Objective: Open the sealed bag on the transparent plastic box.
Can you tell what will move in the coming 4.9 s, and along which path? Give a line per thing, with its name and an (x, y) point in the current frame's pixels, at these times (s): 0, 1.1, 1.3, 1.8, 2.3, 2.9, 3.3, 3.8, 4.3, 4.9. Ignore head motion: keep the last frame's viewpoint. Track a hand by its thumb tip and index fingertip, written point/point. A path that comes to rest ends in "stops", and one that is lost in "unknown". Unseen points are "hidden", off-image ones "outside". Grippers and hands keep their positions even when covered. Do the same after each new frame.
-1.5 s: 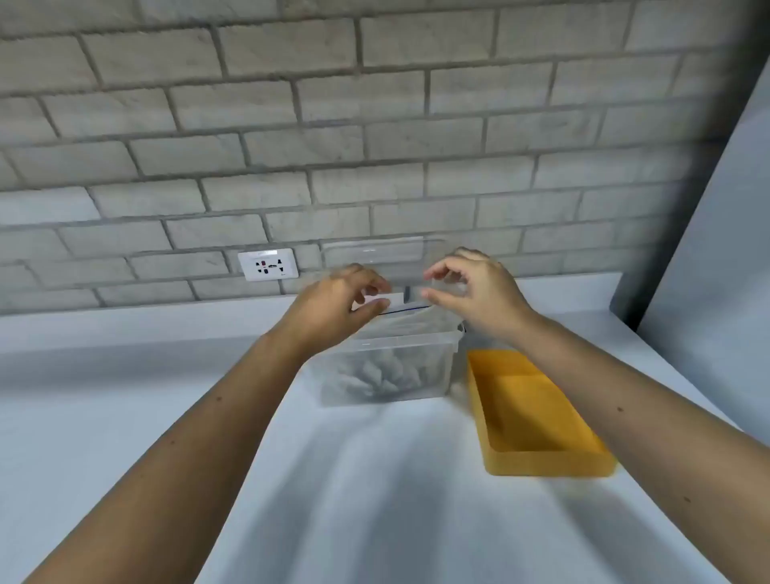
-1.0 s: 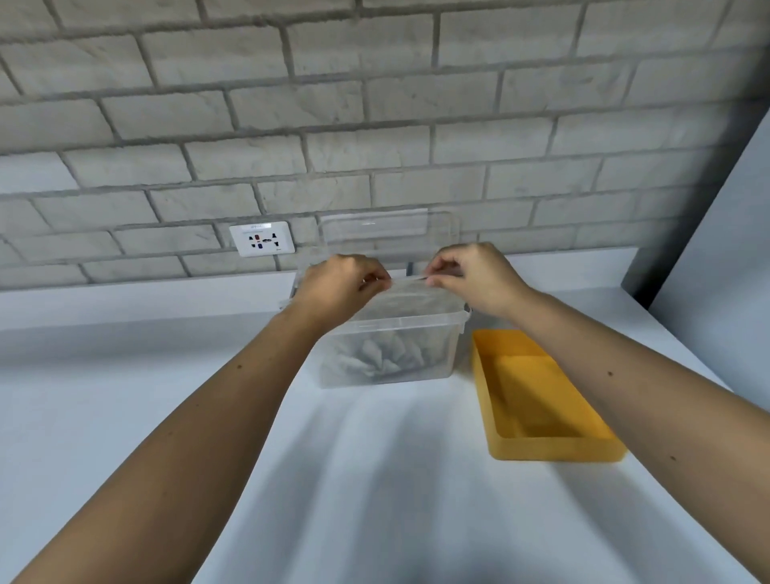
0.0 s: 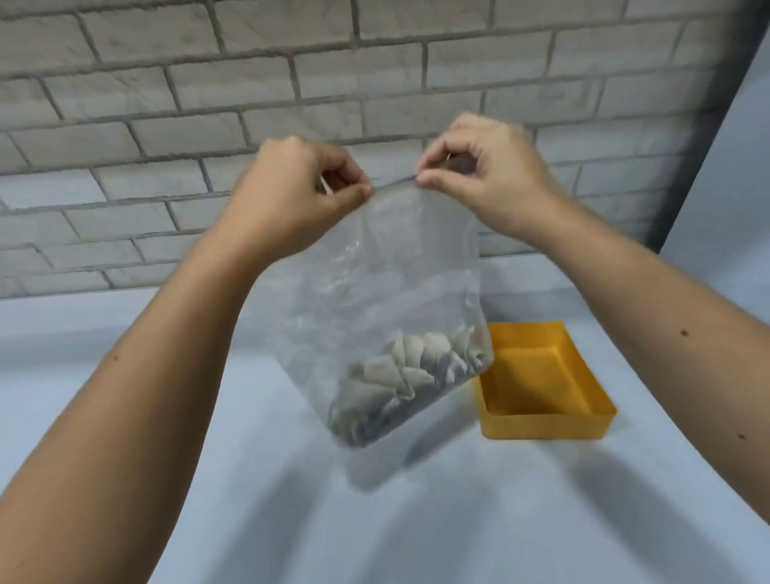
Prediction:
clear zip bag of tea bags: (383, 319) (385, 408) (385, 405) (385, 403) (389, 402) (393, 398) (393, 402) (394, 404) (406, 410) (410, 424)
left hand: (372, 184)/(362, 190) (409, 310)/(415, 316) (409, 309)/(413, 310) (417, 307)/(421, 307) (423, 302)/(425, 308) (424, 308)/(426, 308) (421, 330)/(421, 329) (413, 317)/(418, 322) (392, 330)/(390, 325) (363, 349)/(347, 364)
right hand: (417, 175)/(418, 172) (424, 281)/(430, 297) (426, 279)/(429, 291) (425, 286)/(427, 291) (426, 284)/(426, 292) (423, 298)/(421, 304) (424, 308)/(428, 312) (398, 330)/(422, 322) (432, 336)/(424, 330) (460, 346)/(458, 353)

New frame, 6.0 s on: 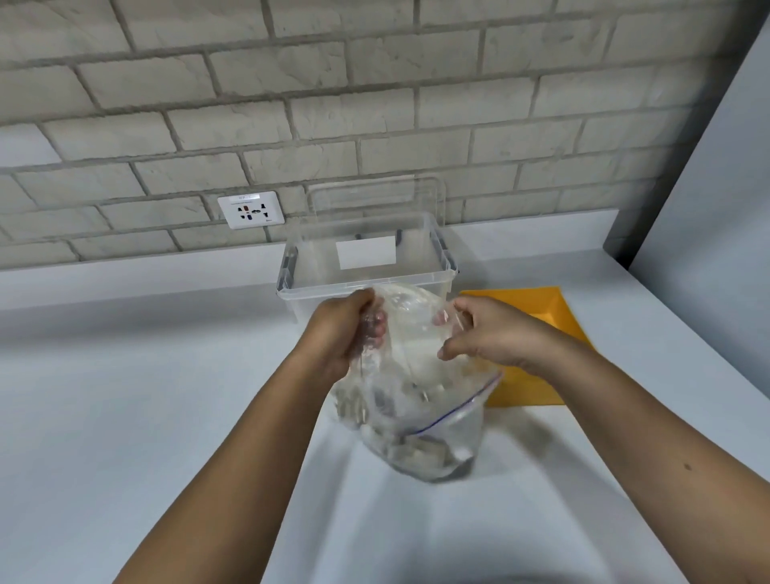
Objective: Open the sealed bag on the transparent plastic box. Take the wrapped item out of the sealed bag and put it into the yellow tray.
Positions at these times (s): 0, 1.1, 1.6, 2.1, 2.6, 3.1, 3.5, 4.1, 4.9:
clear zip bag of tea bags: (413, 388) (410, 390) (412, 392) (407, 390) (397, 380) (399, 387) (401, 384) (393, 370) (412, 382)
left hand: (374, 291)/(378, 309) (336, 342)/(341, 349) (385, 363)/(373, 354) (346, 323)/(378, 340) (348, 333)/(336, 346) (345, 366)/(369, 368) (375, 366)/(376, 341) (354, 372)/(356, 339) (359, 357)/(378, 367)
right hand: (433, 356)/(435, 329) (445, 334)/(445, 341) (443, 351)/(457, 331) (435, 336)/(420, 333) (436, 337)/(440, 316) (432, 320)/(426, 320) (407, 361)/(399, 353) (422, 371)/(411, 337) (437, 313)/(429, 326)

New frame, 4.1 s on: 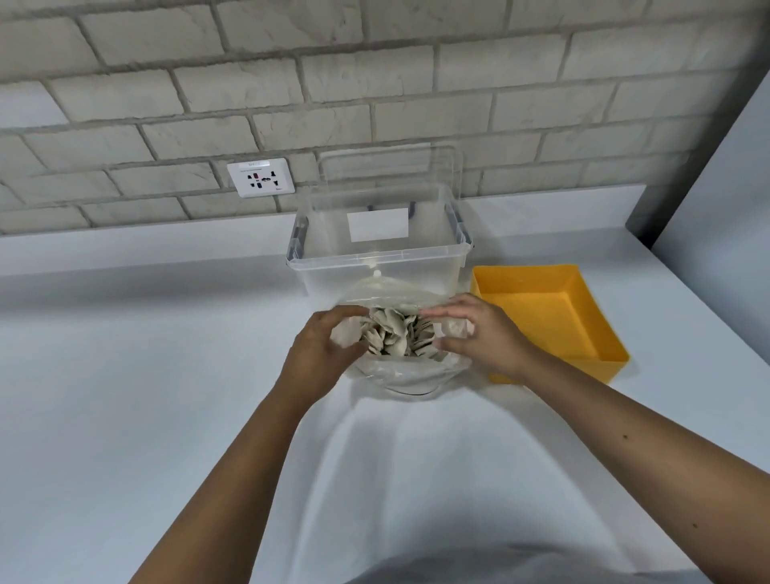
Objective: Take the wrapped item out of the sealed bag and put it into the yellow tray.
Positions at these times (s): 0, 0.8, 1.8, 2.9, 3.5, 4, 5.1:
clear zip bag of tea bags: (403, 343) (423, 354) (406, 364) (393, 361) (383, 371) (398, 347) (401, 337)
left hand: (364, 344)/(367, 311) (369, 329)/(388, 340) (337, 313)/(352, 323) (354, 300)/(376, 325) (358, 376)/(376, 354) (367, 376)/(366, 315) (361, 367)/(366, 356)
right hand: (432, 345)/(422, 311) (449, 288)/(441, 300) (438, 307)/(436, 318) (434, 319)/(423, 338) (399, 362)/(396, 327) (428, 371)/(437, 309) (416, 331)/(419, 331)

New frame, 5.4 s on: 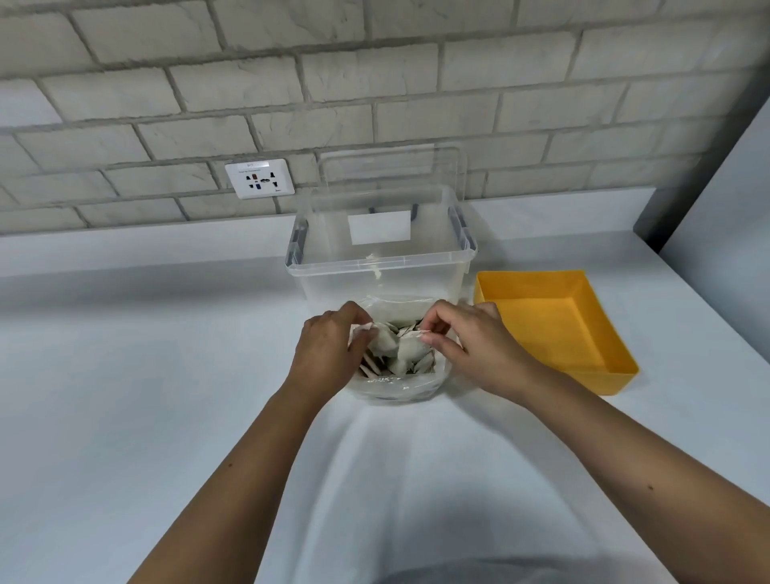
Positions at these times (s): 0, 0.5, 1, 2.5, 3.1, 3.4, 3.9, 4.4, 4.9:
white tea bag: (413, 348) (418, 350) (479, 329) (497, 280) (521, 289) (495, 302) (494, 297) (491, 298) (492, 287)
white tea bag: (383, 340) (397, 323) (466, 304) (473, 308) (466, 314) (468, 315) (469, 314) (470, 314) (501, 311)
left hand: (370, 326)/(364, 324) (408, 320)/(406, 316) (457, 321)/(469, 326) (466, 306)/(465, 312) (465, 310)/(462, 312) (465, 308)/(464, 311) (464, 308)/(464, 311) (466, 309)/(465, 313) (489, 309)/(490, 308)
right hand: (418, 333)/(423, 333) (412, 331)/(421, 331) (489, 315)/(492, 319) (500, 266)/(502, 276) (527, 288)/(530, 288) (502, 300)/(506, 301) (501, 289)/(504, 289) (492, 296)/(501, 295) (505, 316)/(516, 315)

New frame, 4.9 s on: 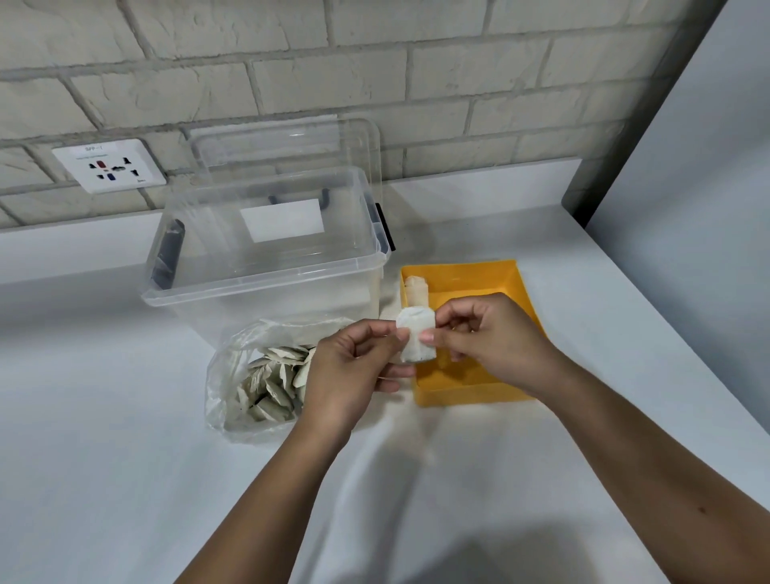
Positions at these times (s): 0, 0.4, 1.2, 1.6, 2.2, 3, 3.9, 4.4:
white tea bag: (416, 334) (423, 315) (419, 309) stops
bunch of white tea bags: hidden hidden hidden hidden (292, 371) (265, 380) (263, 373) (256, 379)
left hand: (403, 332)/(403, 329) (350, 333)/(356, 333) (285, 361)/(294, 346) (334, 400)/(294, 375) (277, 362)/(286, 363) (254, 376)/(257, 372) (262, 372)/(266, 366) (241, 371)/(250, 384)
right hand: (422, 337)/(433, 336) (423, 319)/(432, 316) (335, 354)/(330, 346) (339, 392)/(325, 375) (330, 358)/(336, 360) (310, 376)/(302, 367) (283, 339)/(287, 337) (307, 371)/(299, 366)

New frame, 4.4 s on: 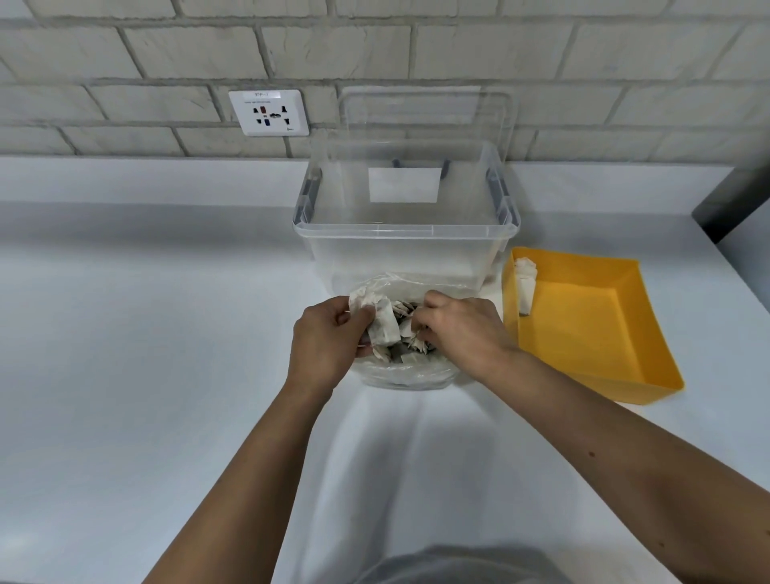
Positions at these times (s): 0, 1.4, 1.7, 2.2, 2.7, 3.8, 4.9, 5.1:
bunch of white tea bags: (377, 318) (370, 311) (383, 305) (383, 321) (379, 323) (510, 304) (526, 307) (510, 305)
white tea bag: hidden hidden hidden hidden hidden hidden (559, 316) (566, 289)
left hand: (366, 308)/(370, 321) (361, 303)/(368, 310) (386, 304)/(392, 312) (376, 319)/(377, 322) (367, 321)/(367, 329) (504, 299)/(516, 297) (527, 305)/(538, 303) (512, 304)/(520, 300)
right hand: (417, 323)/(408, 318) (421, 315)/(412, 313) (411, 307)/(411, 304) (405, 298)/(406, 294) (418, 325)/(411, 322) (535, 307)/(542, 313) (558, 302)/(561, 309) (580, 287)/(578, 289)

